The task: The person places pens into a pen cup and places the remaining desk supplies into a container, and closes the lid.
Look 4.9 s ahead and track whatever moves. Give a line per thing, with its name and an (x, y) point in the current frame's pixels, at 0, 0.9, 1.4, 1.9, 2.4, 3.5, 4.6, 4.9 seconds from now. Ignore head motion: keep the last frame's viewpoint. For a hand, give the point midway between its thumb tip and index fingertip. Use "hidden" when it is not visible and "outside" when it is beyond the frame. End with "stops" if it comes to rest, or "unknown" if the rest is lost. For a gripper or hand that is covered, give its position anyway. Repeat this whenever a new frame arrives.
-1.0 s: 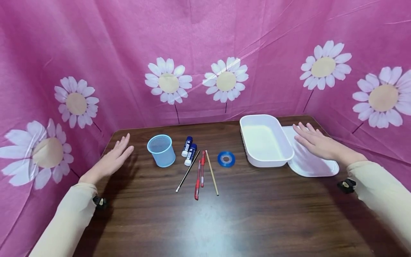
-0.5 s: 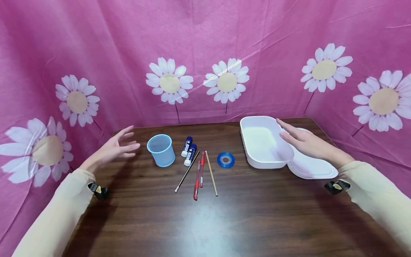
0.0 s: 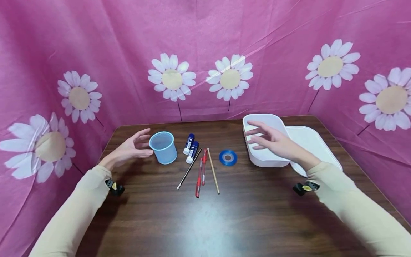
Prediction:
yellow pencil: (213, 171) (213, 171) (212, 173) (214, 171) (214, 169) (201, 162) (174, 136) (174, 131)
left hand: (152, 141) (165, 143) (165, 148) (163, 149) stops
right hand: (255, 130) (214, 153) (210, 160) (211, 159) (211, 156) (194, 141) (190, 114) (193, 112)

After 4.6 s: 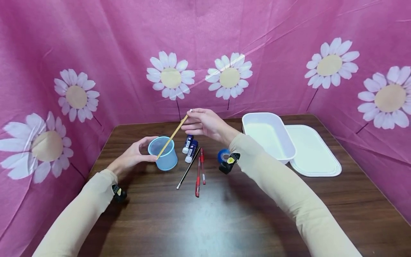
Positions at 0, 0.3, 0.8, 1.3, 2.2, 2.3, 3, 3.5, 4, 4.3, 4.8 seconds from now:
yellow pencil: (173, 135) (173, 130) (174, 132) (171, 139) (171, 142) stops
right hand: (189, 113) (192, 111) (189, 116) (184, 122) (178, 126) (178, 127) (179, 130) (185, 132) (199, 140) (203, 149) (204, 151)

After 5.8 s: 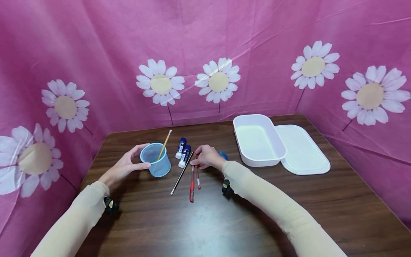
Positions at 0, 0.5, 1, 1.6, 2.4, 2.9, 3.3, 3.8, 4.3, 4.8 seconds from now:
red pen: (197, 172) (200, 173) (201, 172) (200, 171) (197, 164) (194, 156) (192, 155) (189, 152) (181, 147) (173, 145)
right hand: (195, 161) (196, 162) (198, 161) (197, 159) (196, 149) (195, 143) (193, 140) (190, 136) (185, 130) (182, 129)

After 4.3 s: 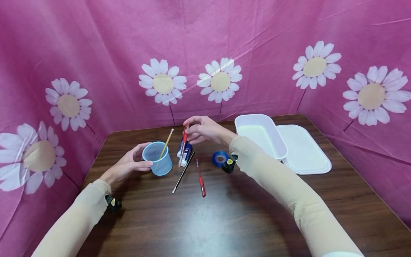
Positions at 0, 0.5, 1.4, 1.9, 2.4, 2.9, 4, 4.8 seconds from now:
red pen: (184, 146) (176, 143) (169, 143) (164, 148) (161, 153) stops
right hand: (187, 129) (184, 128) (177, 128) (173, 136) (171, 140) (170, 138) (172, 138) (194, 152)

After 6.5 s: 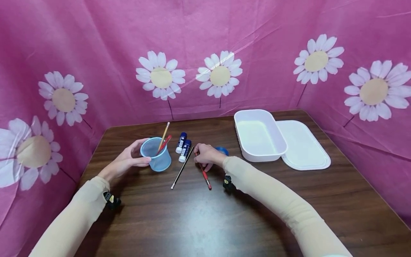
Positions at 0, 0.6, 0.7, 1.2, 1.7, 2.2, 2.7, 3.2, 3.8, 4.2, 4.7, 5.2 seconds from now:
red pen: (204, 173) (203, 173) (202, 172) (195, 168) (189, 161) (175, 147) (163, 140) (160, 138) (159, 141) (159, 142) (158, 146) (158, 147)
right hand: (198, 159) (199, 159) (198, 159) (191, 152) (186, 141) (179, 128) (175, 119) (173, 120) (169, 124) (168, 126) (167, 131) (166, 134)

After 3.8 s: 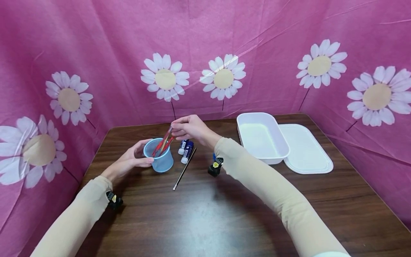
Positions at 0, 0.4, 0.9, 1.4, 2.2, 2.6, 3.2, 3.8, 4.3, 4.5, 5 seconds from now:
black pencil: (185, 169) (185, 169) (185, 169) (185, 169) (185, 169) (185, 169) (185, 169) (184, 168) (175, 168) stops
right hand: (173, 125) (172, 127) (170, 132) (169, 134) (178, 133) (190, 138) (197, 149) (198, 156) (198, 163) (197, 163) (194, 160)

